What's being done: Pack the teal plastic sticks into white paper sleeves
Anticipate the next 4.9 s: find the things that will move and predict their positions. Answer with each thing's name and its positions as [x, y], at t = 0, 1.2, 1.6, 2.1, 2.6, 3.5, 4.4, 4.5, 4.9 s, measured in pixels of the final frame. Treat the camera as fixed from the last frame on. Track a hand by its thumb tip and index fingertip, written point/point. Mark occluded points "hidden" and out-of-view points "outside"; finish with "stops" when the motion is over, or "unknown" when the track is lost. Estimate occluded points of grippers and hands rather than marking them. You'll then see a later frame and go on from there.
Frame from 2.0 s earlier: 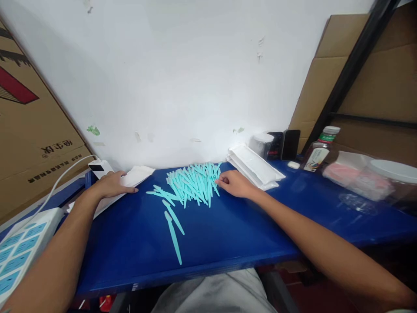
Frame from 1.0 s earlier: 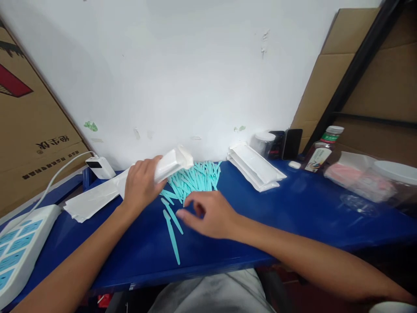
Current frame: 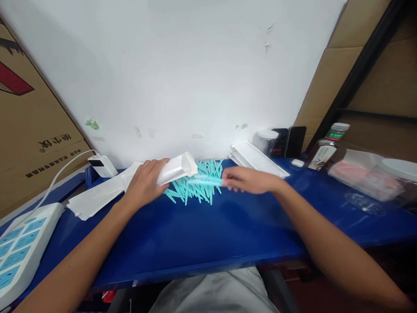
white padded paper sleeve: [166, 174] [129, 160] [182, 169] [183, 172] [176, 174] [150, 155] [183, 175] [181, 173] [181, 171]
small bunch of teal plastic sticks: hidden hidden [217, 180] [224, 184] [227, 154] hidden hidden hidden hidden
left hand: [167, 181]/[170, 162] [146, 157]/[134, 151] [182, 185]/[175, 165] [178, 186]/[175, 166] [172, 185]/[173, 169] [164, 167]/[153, 158] [182, 191]/[174, 165] [181, 189]/[172, 164] [181, 186]/[174, 164]
right hand: [221, 186]/[228, 189] [215, 172]/[223, 178] [216, 185]/[222, 190] [227, 189]/[234, 193] [234, 158]/[240, 165] [218, 163]/[217, 168] [218, 172]/[224, 171] [221, 173]/[225, 173] [232, 175]/[236, 181]

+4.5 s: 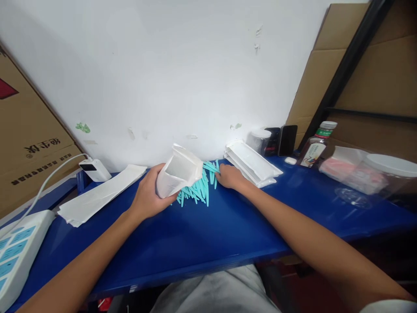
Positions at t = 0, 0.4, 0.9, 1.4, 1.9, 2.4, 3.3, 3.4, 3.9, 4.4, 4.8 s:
white padded paper sleeve: [176, 175] [175, 173] [174, 173] [175, 177] [175, 182] [179, 183] [163, 166] [170, 167] [177, 174] [175, 181] [172, 179]
small bunch of teal plastic sticks: [212, 169] [217, 171] [223, 146] [214, 161] [203, 168] [180, 167] hidden hidden hidden hidden hidden
small bunch of teal plastic sticks: hidden hidden hidden hidden hidden hidden [220, 174] [220, 174] [222, 168] [211, 166] [210, 174]
left hand: [176, 190]/[166, 166] [176, 188]/[168, 166] [174, 185]/[169, 168] [174, 189]/[172, 171] [177, 193]/[176, 174] [179, 194]/[181, 176] [169, 179]/[159, 165] [172, 183]/[162, 165] [172, 189]/[171, 171] [170, 193]/[170, 176] [169, 190]/[167, 174]
right hand: [216, 173]/[221, 173] [227, 175]/[232, 180] [234, 150]/[246, 161] [230, 160]/[240, 171] [218, 166]/[226, 178] [205, 171]/[200, 178] [229, 177]/[230, 176] [228, 177]/[231, 179] [230, 171]/[235, 176] [224, 167]/[229, 173] [222, 171]/[226, 177]

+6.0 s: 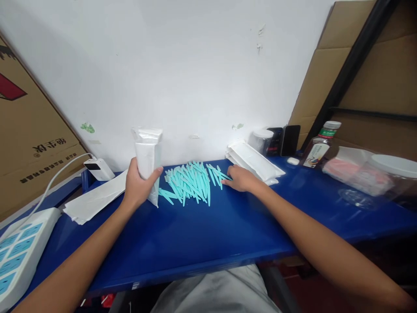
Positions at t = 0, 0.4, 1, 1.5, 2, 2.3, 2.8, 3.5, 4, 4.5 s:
white padded paper sleeve: [148, 162] [182, 177] [180, 182] [180, 179] [182, 185] [183, 184] [170, 170] [187, 176] [184, 178] [187, 182]
small bunch of teal plastic sticks: [222, 176] [221, 174] [220, 166] [219, 158] [218, 179] [210, 172] hidden hidden hidden hidden
small bunch of teal plastic sticks: hidden hidden hidden hidden hidden hidden [216, 176] [221, 176] [219, 155] [215, 175]
left hand: [161, 168]/[148, 161] [178, 190]/[176, 171] [176, 194]/[176, 176] [175, 191]/[173, 172] [179, 195]/[182, 178] [183, 194]/[184, 180] [173, 179]/[167, 170] [182, 191]/[178, 170] [181, 190]/[179, 172] [182, 193]/[182, 176]
right hand: [223, 180]/[229, 177] [230, 178]/[233, 182] [230, 163]/[234, 167] [228, 158]/[231, 163] [210, 181]/[208, 184] [204, 174]/[201, 177] [220, 154]/[211, 154] [224, 178]/[228, 183] [229, 158]/[231, 162] [220, 173]/[221, 177]

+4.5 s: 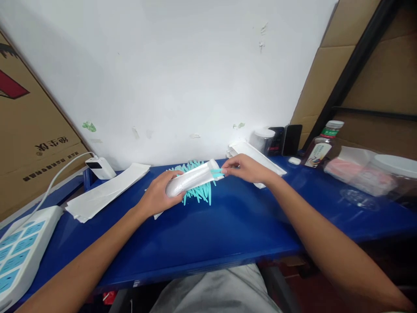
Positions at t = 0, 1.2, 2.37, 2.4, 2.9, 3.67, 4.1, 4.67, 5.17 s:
white padded paper sleeve: [188, 181] [154, 163] [174, 163] [177, 164] [187, 178] [193, 184] [188, 188] [131, 163] [184, 169]
small bunch of teal plastic sticks: hidden hidden [227, 185] [228, 185] [231, 168] [223, 178] [218, 177] hidden hidden
left hand: [183, 192]/[184, 175] [168, 171]/[150, 161] [178, 181]/[166, 160] [180, 183]/[169, 163] [185, 191]/[182, 178] [186, 196]/[186, 180] [189, 199]/[189, 180] [152, 170]/[135, 155] [167, 176]/[167, 154]
right hand: [222, 172]/[223, 176] [209, 175]/[214, 178] [230, 191]/[237, 195] [231, 191]/[238, 195] [237, 173]/[243, 174] [224, 177]/[230, 185] [208, 180]/[204, 184] [223, 151]/[222, 157] [191, 197]/[194, 187]

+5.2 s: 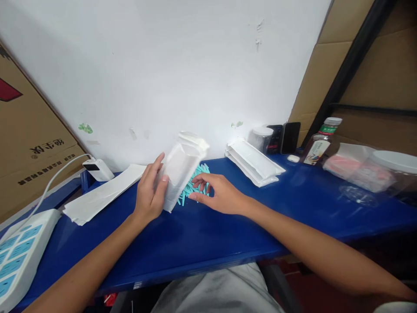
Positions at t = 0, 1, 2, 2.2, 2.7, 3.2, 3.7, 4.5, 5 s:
white padded paper sleeve: [181, 170] [185, 188] [226, 172] stops
white padded paper sleeve: hidden [105, 194] [105, 194] [111, 189] [114, 188] [148, 172] [168, 180] [160, 179] [167, 180]
small bunch of teal plastic sticks: hidden hidden [209, 176] [209, 176] [210, 174] [212, 174] [213, 173] [204, 162] [198, 173]
left hand: [165, 177]/[164, 155] [184, 184]/[183, 179] [153, 167]/[152, 164] [141, 179]/[126, 165] [134, 189]/[118, 171] [157, 181]/[149, 153] [179, 192]/[172, 162] [177, 187]/[170, 160] [176, 190]/[179, 170]
right hand: [189, 198]/[192, 188] [191, 196]/[190, 191] [221, 169]/[221, 172] [210, 181]/[216, 180] [217, 182]/[220, 185] [215, 180]/[221, 179] [225, 183]/[224, 184] [220, 162]/[220, 169] [210, 170]/[215, 179]

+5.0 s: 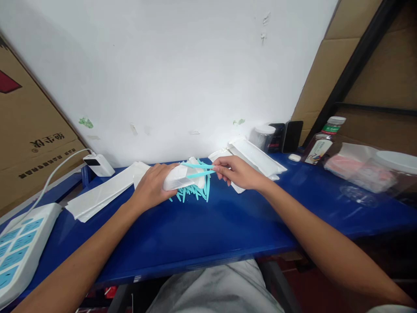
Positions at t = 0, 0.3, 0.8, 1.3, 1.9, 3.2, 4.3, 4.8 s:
white padded paper sleeve: [168, 177] [165, 174] [174, 178] [142, 161] [170, 170] [169, 185] [174, 180] [179, 179]
small bunch of teal plastic sticks: hidden hidden hidden hidden [217, 182] [223, 174] [209, 175] hidden
left hand: [177, 187]/[180, 166] [172, 182]/[170, 160] [182, 187]/[183, 166] [162, 165]/[146, 154] [171, 183]/[160, 156] [174, 188]/[166, 165] [177, 189]/[183, 170] [179, 189]/[182, 169]
right hand: [211, 167]/[216, 176] [217, 162]/[221, 172] [200, 178]/[194, 174] [203, 182]/[214, 185] [219, 186]/[223, 189] [222, 177]/[230, 180] [205, 177]/[207, 179] [201, 174]/[200, 168]

